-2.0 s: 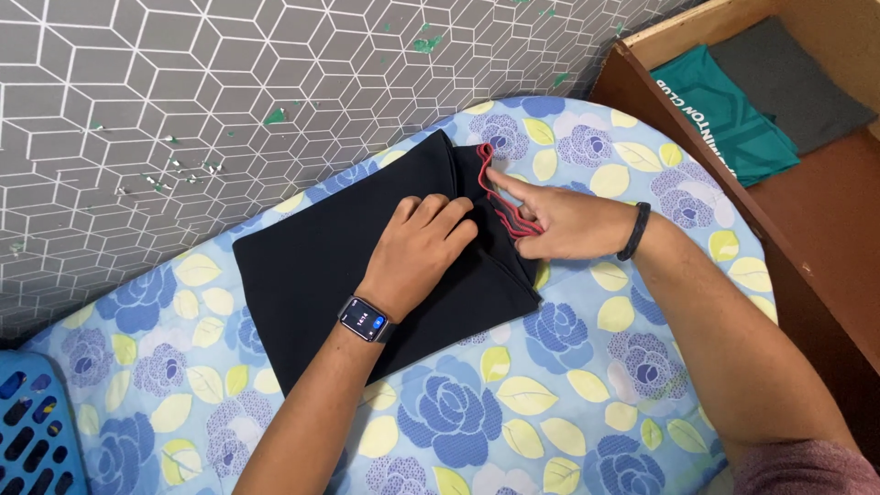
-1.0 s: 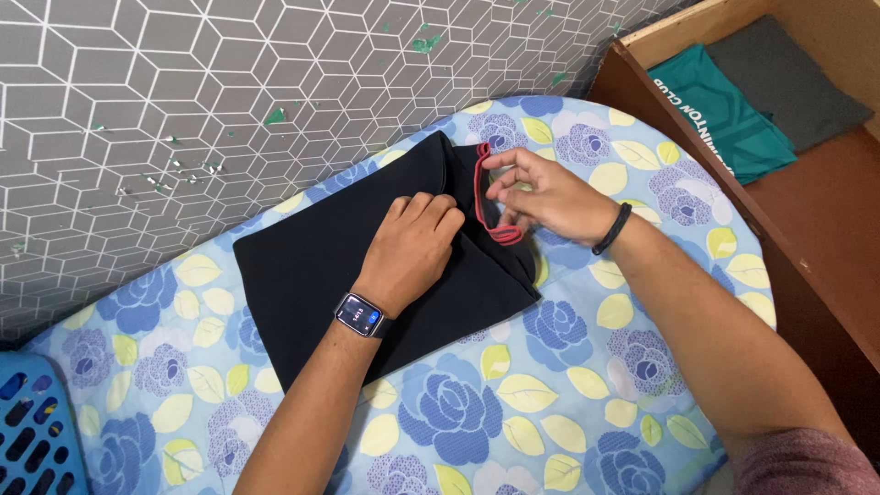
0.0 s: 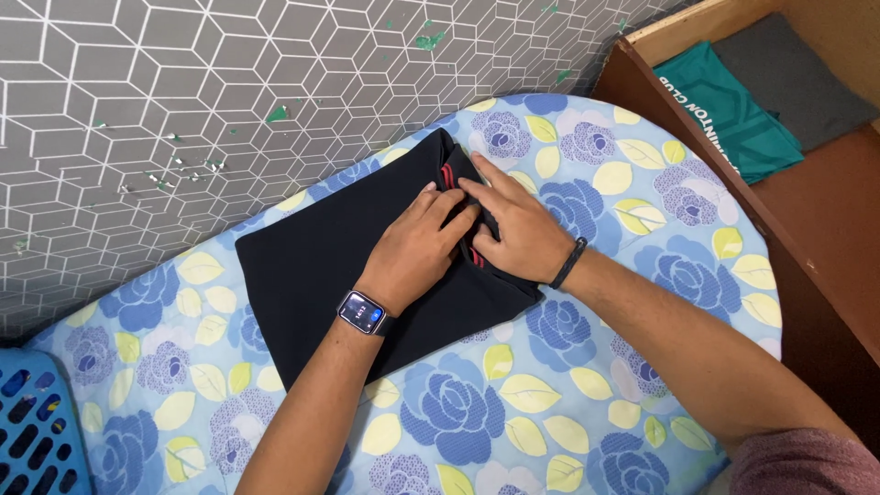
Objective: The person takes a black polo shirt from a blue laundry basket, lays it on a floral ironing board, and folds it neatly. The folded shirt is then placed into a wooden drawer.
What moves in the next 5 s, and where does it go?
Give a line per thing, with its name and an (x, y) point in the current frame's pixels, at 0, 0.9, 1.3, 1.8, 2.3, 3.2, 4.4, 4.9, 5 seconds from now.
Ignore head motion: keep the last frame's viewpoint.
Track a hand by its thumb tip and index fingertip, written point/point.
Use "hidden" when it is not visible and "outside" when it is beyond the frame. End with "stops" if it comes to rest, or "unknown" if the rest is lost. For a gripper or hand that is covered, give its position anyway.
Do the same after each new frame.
black polo shirt: (385, 261) (381, 261) (380, 259) (379, 258) (382, 259) (381, 260) (395, 255) (400, 259) (414, 266)
left hand: (449, 239)/(473, 206) (451, 244)/(466, 248) (474, 267)/(478, 263) (469, 218)/(447, 172) (468, 219)/(450, 174) (446, 170)/(431, 187) (464, 217)/(463, 162) (413, 267)/(379, 210) (331, 256)/(280, 229)
right hand: (483, 229)/(460, 178) (484, 261)/(462, 198) (497, 265)/(466, 206) (498, 213)/(475, 178) (456, 176)/(467, 162) (449, 179)/(465, 164) (463, 185)/(471, 152) (467, 167)/(486, 181) (474, 166)/(493, 187)

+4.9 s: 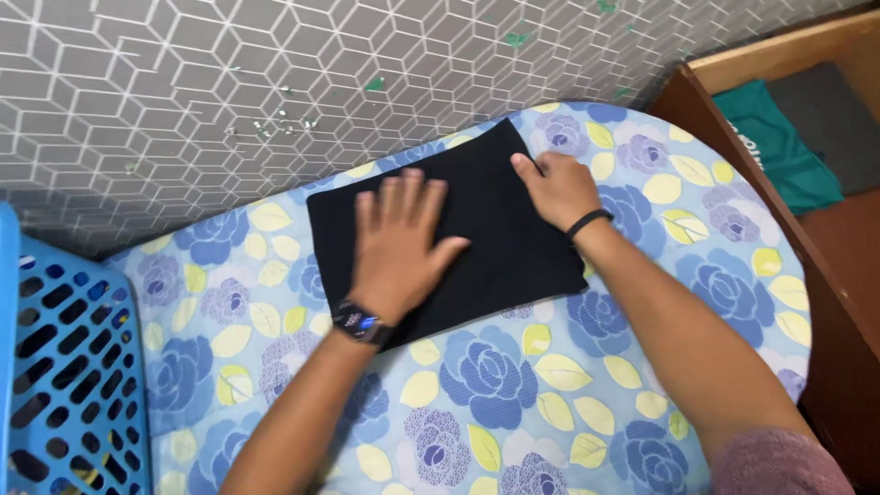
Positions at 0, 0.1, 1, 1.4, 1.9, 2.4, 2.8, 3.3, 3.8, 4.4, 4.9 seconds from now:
black polo shirt: (443, 234) (455, 241) (435, 242) (439, 239) (432, 250) (436, 250) (471, 233) (493, 224) (497, 225) (497, 228) (495, 217)
left hand: (459, 238)/(434, 182) (386, 218)/(342, 189) (334, 212)/(309, 231) (307, 187)/(283, 193) (346, 248)/(283, 222) (348, 261)/(351, 269) (424, 202)/(428, 187) (490, 217)/(488, 195) (503, 270)/(500, 209) (448, 187)/(421, 192) (439, 166)/(441, 174)
right hand: (516, 157)/(529, 175) (521, 158)/(535, 181) (514, 139)/(528, 156) (509, 116)/(524, 136) (476, 145)/(443, 152) (472, 155)/(436, 193) (481, 147)/(443, 192) (496, 169)/(486, 156) (495, 168)/(516, 115) (504, 148)/(533, 127) (516, 130)/(527, 128)

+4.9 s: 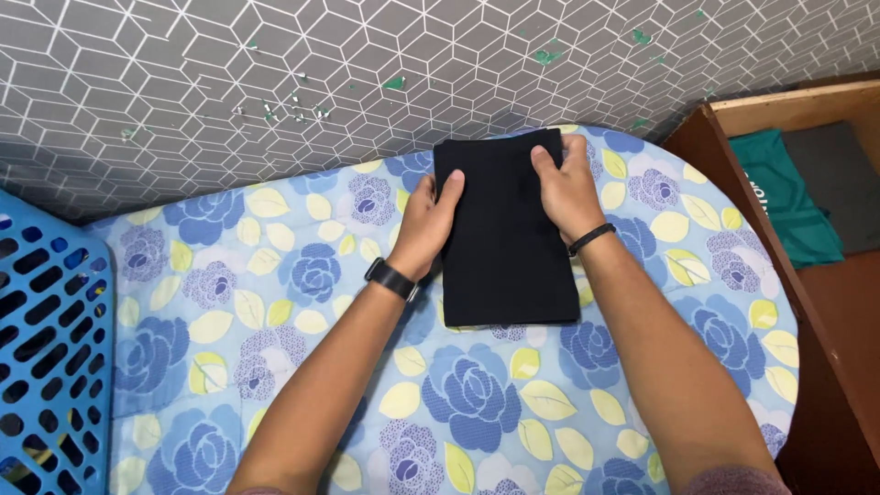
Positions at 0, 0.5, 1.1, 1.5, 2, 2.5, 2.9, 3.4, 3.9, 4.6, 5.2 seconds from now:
black polo shirt: (506, 230) (460, 250) (427, 270) (434, 265) (442, 265) (423, 233) (431, 188) (470, 186) (532, 202) (783, 156) (739, 187)
left hand: (461, 172)/(458, 179) (412, 263)/(407, 205) (479, 345)/(477, 286) (474, 351)/(484, 290) (441, 228)/(415, 220) (429, 202)/(415, 172) (391, 165)/(396, 158) (427, 173)/(414, 153) (468, 181)/(474, 192) (646, 254)/(679, 198) (700, 209)/(722, 182)
right hand: (539, 146)/(549, 145) (526, 195)/(528, 170) (445, 237)/(429, 211) (440, 225)/(431, 185) (447, 210)/(477, 168) (570, 134)/(537, 146) (561, 149)/(457, 167) (499, 174)/(492, 138) (546, 146)/(537, 136) (823, 108)/(799, 100) (758, 145)/(759, 155)

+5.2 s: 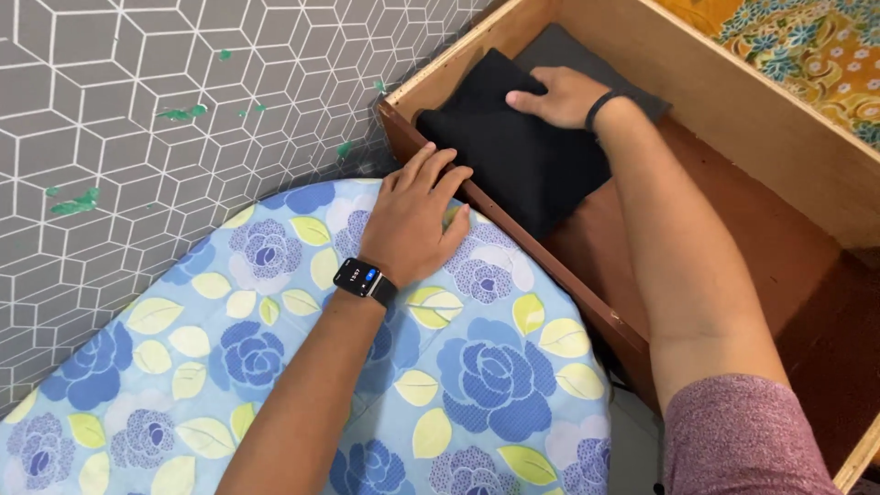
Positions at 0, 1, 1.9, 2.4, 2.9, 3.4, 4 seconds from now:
black polo shirt: (520, 140) (513, 148) (502, 155) (504, 148) (503, 150) (499, 152) (507, 149)
right hand: (505, 99)/(521, 100) (455, 147)/(446, 129) (479, 96)/(475, 77) (513, 102)/(538, 110) (509, 98)/(540, 100) (469, 119)/(479, 90) (482, 167)/(469, 147)

